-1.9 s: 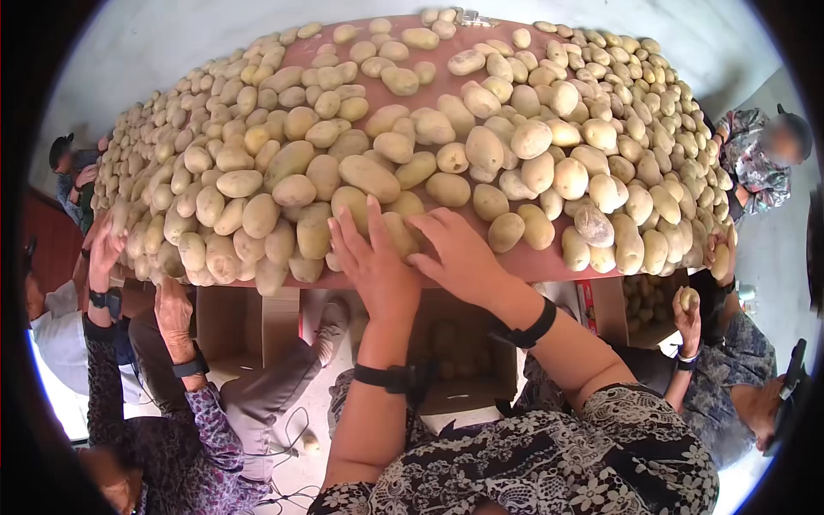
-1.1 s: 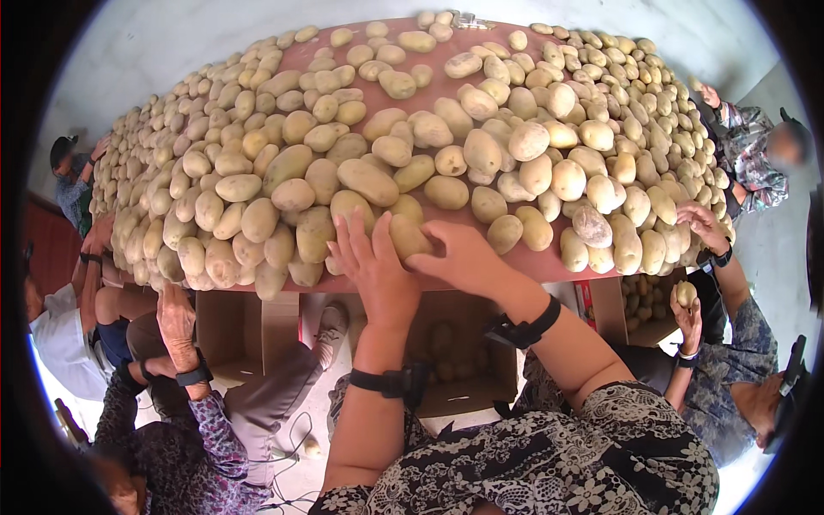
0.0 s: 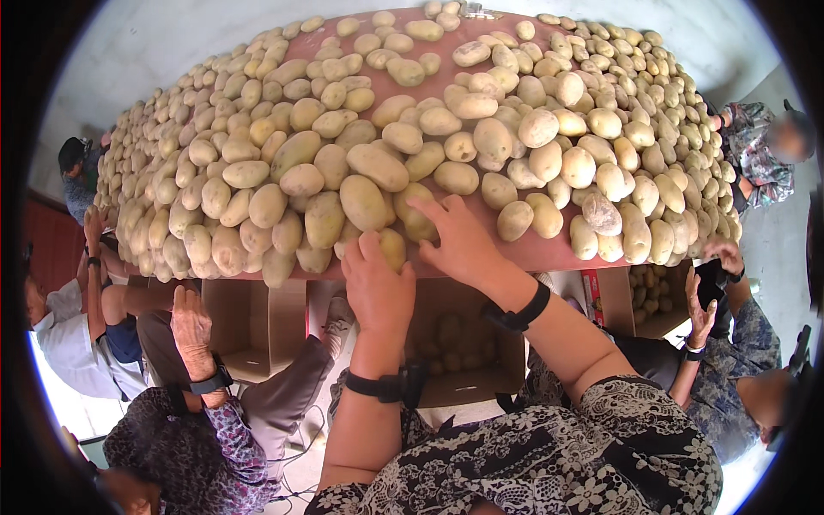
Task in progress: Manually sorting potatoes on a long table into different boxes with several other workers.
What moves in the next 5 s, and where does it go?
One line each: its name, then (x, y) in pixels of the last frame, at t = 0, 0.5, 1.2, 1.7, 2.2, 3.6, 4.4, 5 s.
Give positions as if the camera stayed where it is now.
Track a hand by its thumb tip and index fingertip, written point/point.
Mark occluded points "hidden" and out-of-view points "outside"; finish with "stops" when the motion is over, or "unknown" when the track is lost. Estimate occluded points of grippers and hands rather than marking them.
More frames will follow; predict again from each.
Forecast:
greenish oblong potato: (416, 212) (448, 221) (471, 217) stops
yellow oval potato: (390, 247) (419, 243) (434, 227) (431, 227) (435, 220) stops
large tan oval potato: (363, 202) (363, 202) (361, 199) (358, 196) (402, 249) (448, 155) (450, 172) (440, 174)
left hand: (406, 267)/(375, 237) (434, 263)/(403, 232) (394, 218)/(353, 186) (369, 216)/(343, 185) (384, 270)/(391, 248) (422, 242)/(398, 227) (342, 228)/(303, 204) (330, 225)/(299, 214)
right hand: (423, 248)/(414, 200) (456, 256)/(450, 210) (474, 234)/(484, 203) (441, 249)/(441, 231) (434, 263)/(432, 250) (459, 185)/(455, 158) (483, 198)/(479, 181) (439, 220)/(434, 184)

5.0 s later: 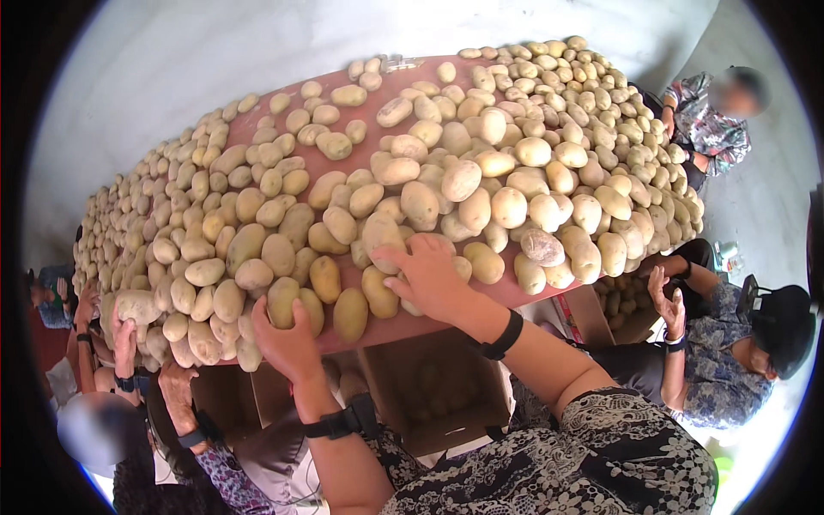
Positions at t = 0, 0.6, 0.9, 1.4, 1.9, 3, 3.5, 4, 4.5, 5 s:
large tan oval potato: (382, 239) (387, 203) (309, 159) stops
large yellow-green potato: (282, 301) (327, 288) (352, 286) (398, 288) (379, 220) stops
smooth tan oval potato: (350, 314) (350, 314) (350, 314) (356, 309) (381, 290) (345, 176) (312, 197) stops
tan oblong potato: (309, 312) (309, 312) (309, 312) (309, 312) (309, 312) (316, 302) (325, 303) (379, 293) (328, 173) hidden
left hand: (291, 304)/(262, 298) (310, 290)/(317, 284) (344, 291)/(338, 272) (361, 299)/(348, 291) (372, 318)/(357, 278) (335, 312)/(304, 281) (339, 319)/(312, 286) (352, 292)/(336, 273) (305, 286)/(246, 267) (299, 274)/(267, 271)
right hand: (388, 284)/(376, 253) (415, 229)/(404, 205) (381, 303)/(366, 246) (399, 303)/(406, 283) (386, 310)/(372, 280) (407, 250)/(401, 210) (389, 294)/(374, 274) (376, 304)/(377, 261) (387, 260)/(371, 225) (371, 304)/(355, 288)

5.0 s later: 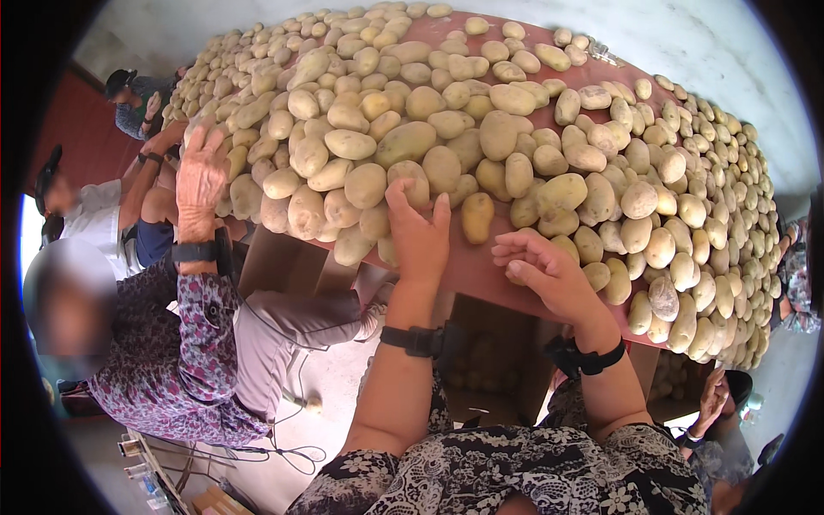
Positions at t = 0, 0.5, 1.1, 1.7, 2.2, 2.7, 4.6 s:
greenish oblong potato: (558, 274) (558, 274) (558, 274) (558, 274) (558, 274) hidden (499, 256)
yellow oval potato: (524, 257) (524, 257) (524, 257) (524, 257) (524, 257) (519, 255) (458, 240)
small orange-yellow potato: (478, 218) (478, 218) (471, 216) (519, 252) (546, 131) (540, 127) (540, 127)
pinkish-tan round potato: (407, 183) (536, 248) (553, 133) hidden hidden hidden hidden
small tan oval potato: (442, 169) (442, 169) (442, 169) (442, 169) (442, 169) (467, 191) (491, 203)
left hand: (444, 199)/(409, 179) (528, 274)/(518, 231) (486, 244)/(477, 204) (498, 249)/(507, 223) (455, 216)/(440, 171) (455, 215)/(444, 185) (462, 252)/(457, 220)
right hand: (511, 267)/(498, 241) (538, 253)/(543, 210) (544, 245)/(534, 217) (516, 274)/(519, 232) (579, 226)/(574, 193) (520, 274)/(514, 243) (497, 266)/(508, 235)

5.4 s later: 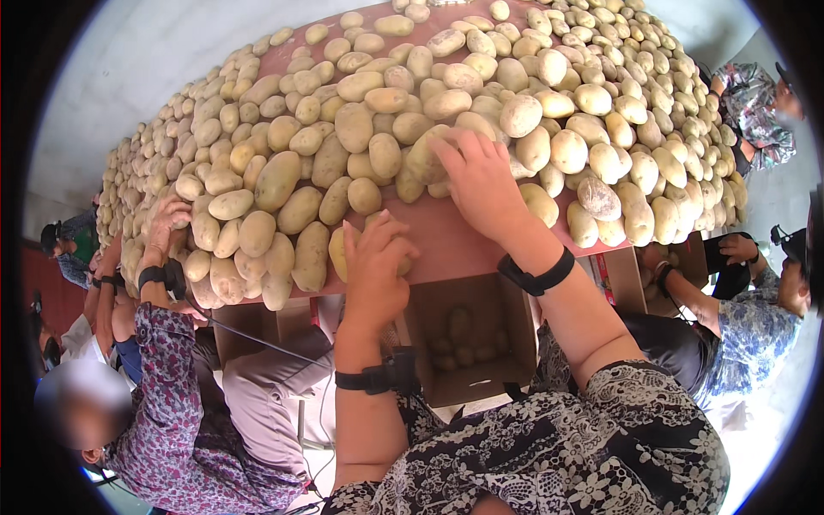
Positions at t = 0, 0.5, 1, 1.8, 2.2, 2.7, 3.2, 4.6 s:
greenish oblong potato: (399, 257) (403, 252) (445, 244) (435, 233) stops
round brown-speckled potato: (520, 116) (520, 116) (520, 116) (512, 112) (402, 187) stops
lumpy heart-shaped potato: hidden hidden hidden (478, 132) (478, 134) (434, 149) stops
left hand: (392, 273)/(410, 258) (420, 265)/(412, 232) (447, 259)/(444, 221) (438, 254)/(440, 238) (442, 250)/(436, 231) (437, 251)/(433, 227) (439, 244)/(433, 224) (327, 239)/(319, 225)
right hand: (454, 180)/(436, 150) (455, 170)/(446, 137) (463, 199)/(460, 162) (508, 148)/(517, 117) (481, 170)/(464, 137) (451, 197)/(435, 163) (541, 165)/(534, 130) (515, 212)/(511, 186)

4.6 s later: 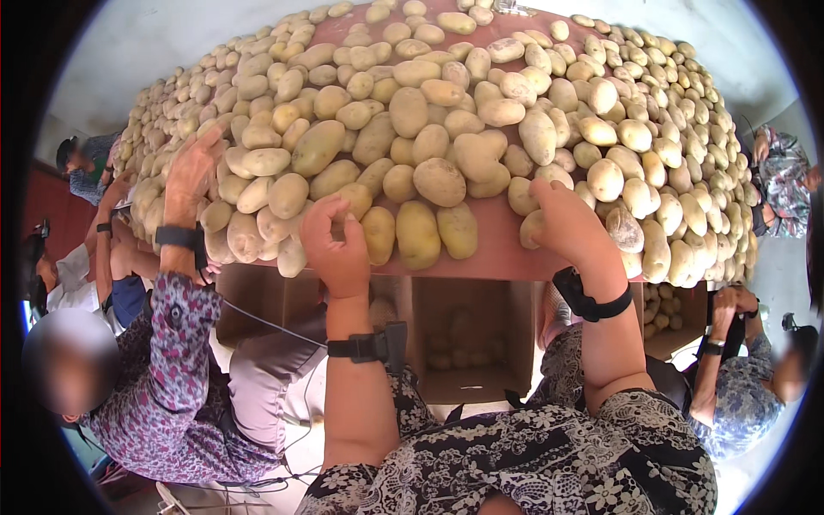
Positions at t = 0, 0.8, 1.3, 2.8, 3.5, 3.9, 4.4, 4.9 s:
large pale oblong potato: (537, 135) (537, 135) (537, 135) (537, 135) (533, 146) (511, 145) (386, 179) (334, 170)
left hand: (347, 219)/(342, 203) (354, 216)/(334, 189) (362, 216)/(348, 192) (373, 208)/(374, 174) (410, 217)/(414, 180) (414, 220)/(419, 184) (353, 204)/(369, 163) (326, 213)/(308, 170)
right hand: (536, 227)/(537, 201) (495, 197)/(503, 169) (510, 220)/(511, 194) (509, 180)/(518, 145) (515, 167)/(525, 148) (496, 177)/(502, 146) (530, 184)/(526, 160) (597, 191)/(592, 157)

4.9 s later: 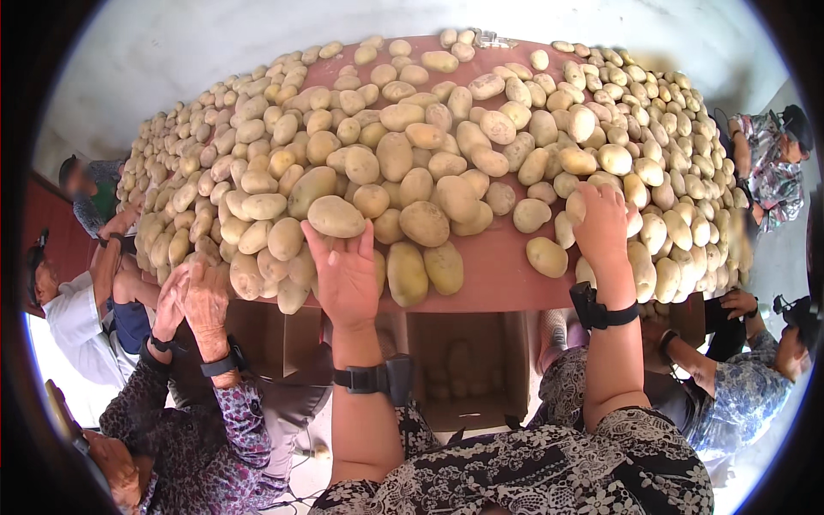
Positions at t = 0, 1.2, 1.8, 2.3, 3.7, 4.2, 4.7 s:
round golden potato: (582, 206) (386, 203) (391, 172) stops
small yellow oval potato: (546, 256) (541, 246) (521, 249) (441, 257) (495, 274) stops
pale oval potato: (532, 215) (532, 215) (532, 215) (527, 219) (509, 236) stops
pale yellow potato: hidden hidden hidden hidden (600, 190) (591, 191) (539, 203)
left hand: (330, 255)/(312, 213) (369, 251)/(386, 202) (444, 271)/(452, 225) (453, 273)/(445, 222) (492, 291)/(500, 273) (494, 298)/(504, 279) (498, 314)/(508, 288)
right hand: (587, 221)/(580, 189) (533, 259)/(538, 230) (519, 259)/(517, 220) (515, 228)/(519, 194) (599, 214)/(611, 183) (594, 209)/(605, 184) (531, 250)/(530, 220)

